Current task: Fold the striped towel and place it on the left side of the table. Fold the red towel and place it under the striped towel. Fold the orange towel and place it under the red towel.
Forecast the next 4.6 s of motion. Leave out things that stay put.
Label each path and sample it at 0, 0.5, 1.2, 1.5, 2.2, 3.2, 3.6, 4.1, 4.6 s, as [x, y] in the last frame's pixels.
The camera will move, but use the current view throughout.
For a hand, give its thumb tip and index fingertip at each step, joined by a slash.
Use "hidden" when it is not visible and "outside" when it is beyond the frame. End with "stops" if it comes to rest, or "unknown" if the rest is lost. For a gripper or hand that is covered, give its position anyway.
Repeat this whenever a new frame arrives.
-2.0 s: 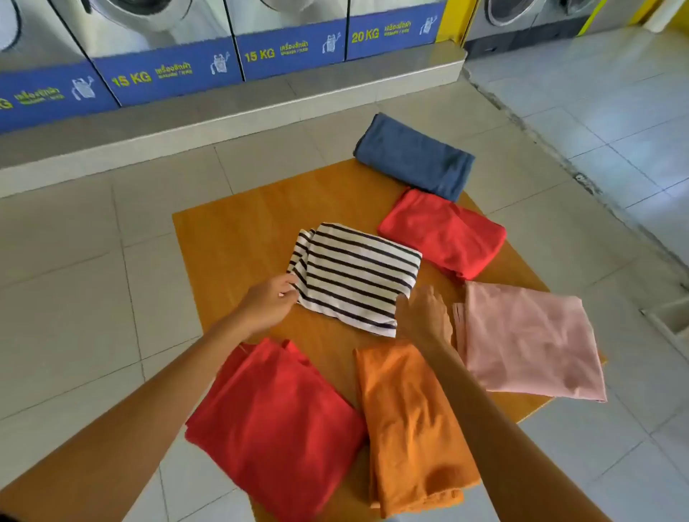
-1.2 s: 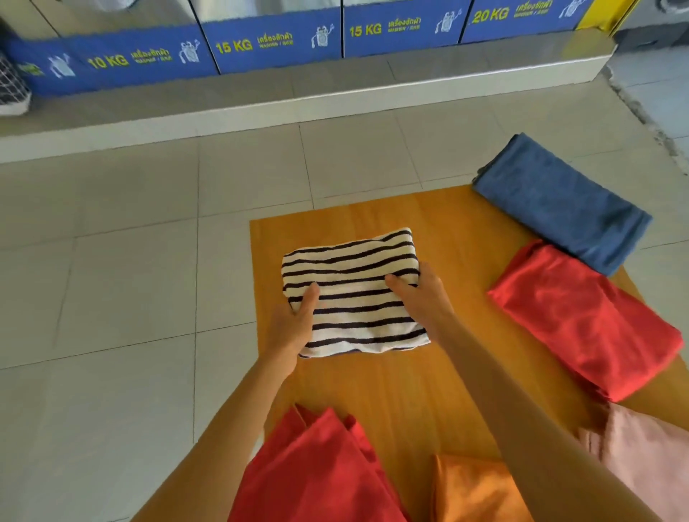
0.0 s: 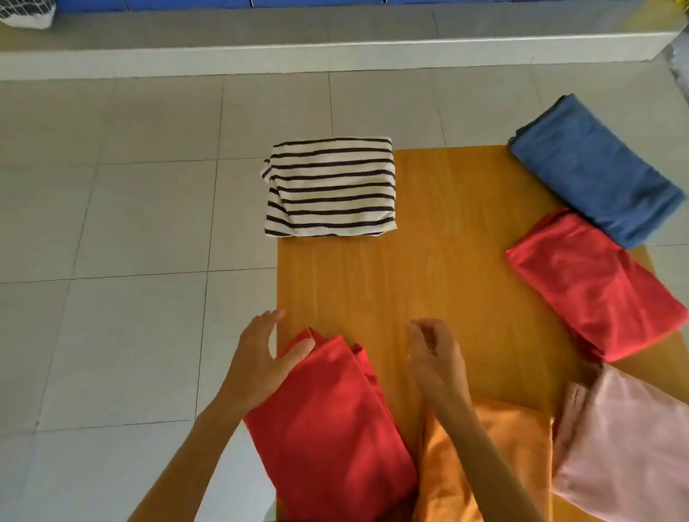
red folded towel: [331, 430] [321, 416] [321, 349] [338, 286] [334, 285] stops
orange folded towel: [490, 463] [490, 463] [490, 463] [490, 463] [490, 463] [454, 483] [412, 491] [407, 488] [372, 466]
left hand: [312, 339]/[286, 308] [282, 393]/[262, 397] [262, 340]/[265, 344] [289, 290]/[285, 295] [277, 324]/[267, 308] [444, 458]/[457, 416] [383, 467]/[378, 431] [366, 440]/[346, 409] [323, 428]/[308, 422]
right hand: [411, 327]/[410, 326] [376, 437]/[371, 427] [368, 343]/[372, 335] [386, 265]/[392, 261] [408, 316]/[418, 303] outside outside [470, 509]/outside [412, 445]/[419, 453]

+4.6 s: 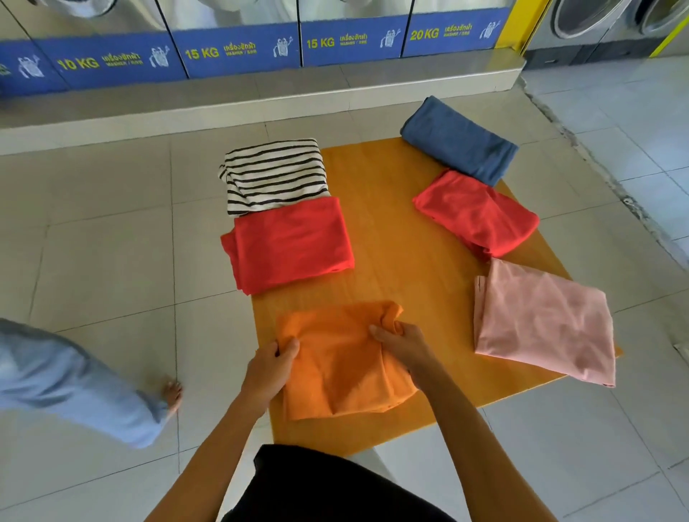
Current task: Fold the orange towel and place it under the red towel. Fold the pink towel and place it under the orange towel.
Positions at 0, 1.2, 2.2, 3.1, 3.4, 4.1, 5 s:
orange folded towel: [342, 360] [313, 328] [318, 311] [308, 305] stops
pink folded towel: [544, 320] [544, 320] [544, 320] [514, 322] [483, 334] [334, 391] [329, 387]
left hand: [298, 333]/[288, 347] [272, 333]/[253, 335] [281, 324]/[258, 318] [534, 305]/[487, 307] [504, 318]/[465, 332] [306, 414]/[304, 423] [286, 420]/[276, 431]
right hand: [367, 328]/[374, 335] [342, 321]/[366, 311] [361, 306]/[381, 296] [599, 336]/[615, 347] [570, 322]/[557, 341] [397, 372]/[390, 368] [382, 377]/[396, 365]

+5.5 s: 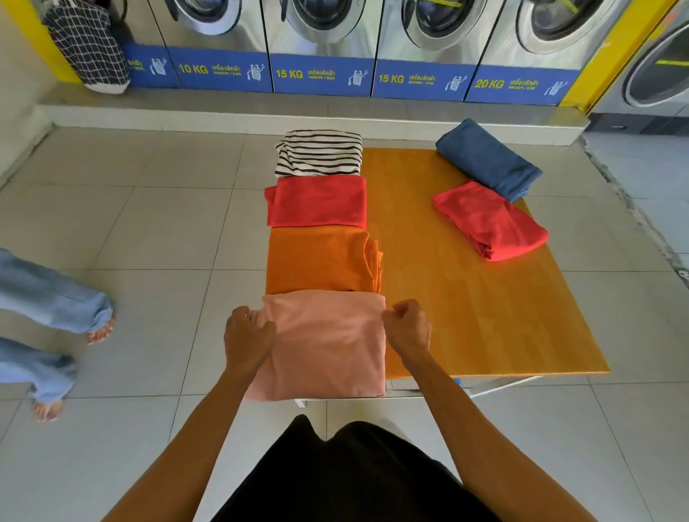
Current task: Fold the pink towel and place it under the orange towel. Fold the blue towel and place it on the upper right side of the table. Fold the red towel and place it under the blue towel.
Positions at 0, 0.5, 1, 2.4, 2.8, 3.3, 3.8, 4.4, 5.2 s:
pink folded towel: [320, 344] [322, 319] stops
blue folded towel: [488, 159] [488, 159] [488, 159] [464, 157] [415, 149] stops
red folded towel: [490, 221] [490, 221] [490, 221] [490, 221] [490, 221] [490, 221] [496, 233] [418, 201] [418, 198]
left hand: [272, 321]/[255, 314] [356, 261]/[351, 248] [418, 197]/[418, 191] [444, 147]/[419, 164] [393, 143]/[367, 153] [415, 171]/[397, 163] [475, 218]/[453, 221] [397, 190]/[378, 196] [390, 190]/[373, 200]
right hand: [392, 315]/[393, 309] [430, 268]/[429, 265] [497, 213]/[498, 210] [492, 158]/[491, 168] [443, 150]/[445, 160] [474, 166]/[477, 167] [528, 225]/[531, 242] [443, 183]/[444, 193] [455, 191]/[460, 198]

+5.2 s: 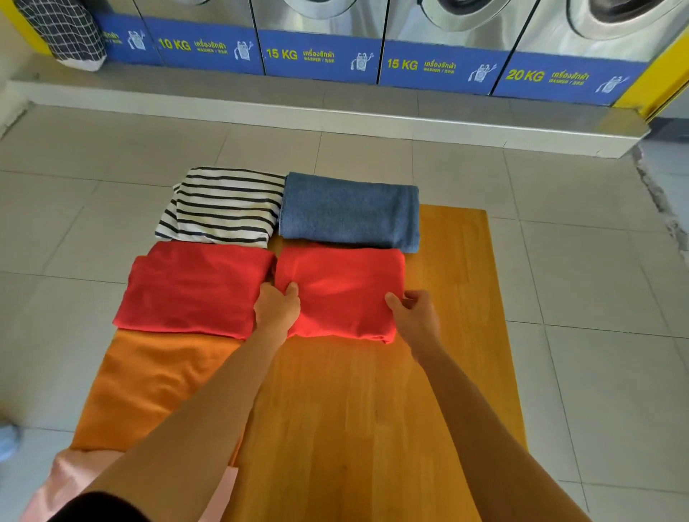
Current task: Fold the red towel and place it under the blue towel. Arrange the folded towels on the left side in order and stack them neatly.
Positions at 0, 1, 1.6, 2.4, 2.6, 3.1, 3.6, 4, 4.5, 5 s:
red folded towel: [194, 288] [194, 288] [194, 288] [186, 284] [188, 281] [155, 252] [207, 178] [196, 175] [179, 187] [144, 191]
pink folded towel: [81, 479] [81, 479] outside [113, 501] stops
left hand: [293, 284]/[276, 289] [91, 447]/[115, 413] [115, 486]/[117, 470] [152, 267]/[133, 266] [167, 266]/[142, 263] [117, 226]/[127, 236] [181, 160]/[180, 169] [162, 162]/[167, 173] [158, 195]/[154, 196] [120, 350]/[110, 362]
right hand: [389, 293]/[402, 295] [180, 451]/[174, 455] [169, 482]/[179, 467] [229, 289]/[247, 293] [223, 264]/[246, 284] [208, 254]/[217, 252] [263, 187]/[271, 187] [269, 192]/[270, 193] [255, 201]/[263, 208] [220, 364]/[254, 374]

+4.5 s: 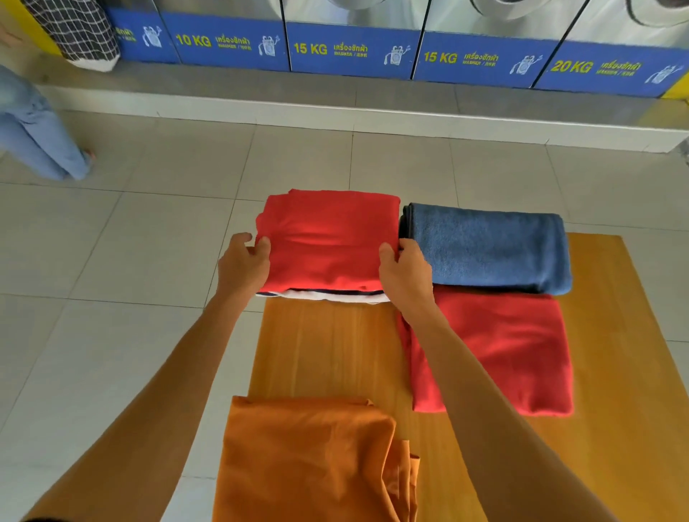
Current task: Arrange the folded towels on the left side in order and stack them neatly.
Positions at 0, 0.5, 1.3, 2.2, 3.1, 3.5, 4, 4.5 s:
red folded towel: [328, 241] [308, 296] stops
orange folded towel: [312, 463] [309, 469] [308, 336] [330, 240] [331, 238] [329, 248] stops
left hand: [264, 236]/[250, 235] [251, 443]/[228, 449] [230, 285]/[238, 289] [273, 205]/[268, 219] [272, 227]/[252, 228] [220, 451]/[210, 448] outside outside
right hand: [388, 243]/[389, 248] [384, 462]/[411, 463] [376, 302]/[375, 303] [377, 213]/[385, 214] [389, 222]/[406, 204] [411, 382]/[422, 371] outside outside

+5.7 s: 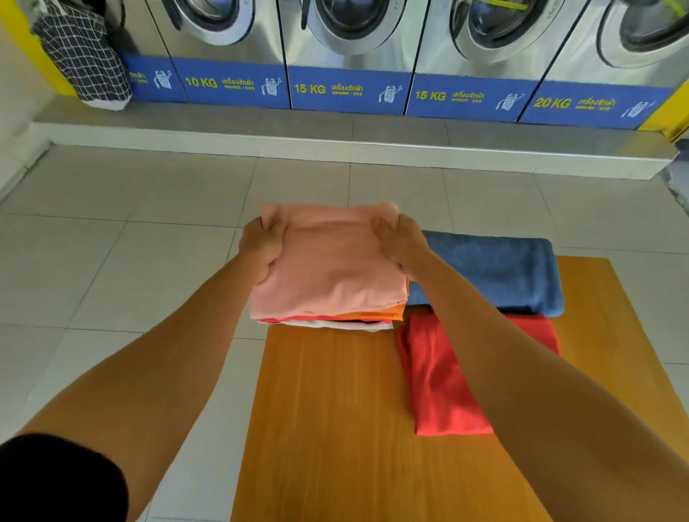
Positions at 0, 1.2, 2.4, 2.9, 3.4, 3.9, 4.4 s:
pink folded towel: [329, 262] [337, 302] stops
red folded towel: [458, 377] [458, 377] [390, 378] [324, 235] [332, 255] stops
left hand: [283, 205]/[277, 223] [271, 255]/[249, 242] [334, 323]/[342, 341] [272, 201]/[262, 226] [283, 230]/[276, 253] [323, 231]/[320, 211] [329, 223]/[321, 196]
right hand: [376, 215]/[385, 223] [429, 271]/[436, 265] [459, 348]/[447, 344] [380, 197]/[377, 210] [385, 233]/[380, 244] [347, 230]/[351, 208] [351, 238]/[357, 210]

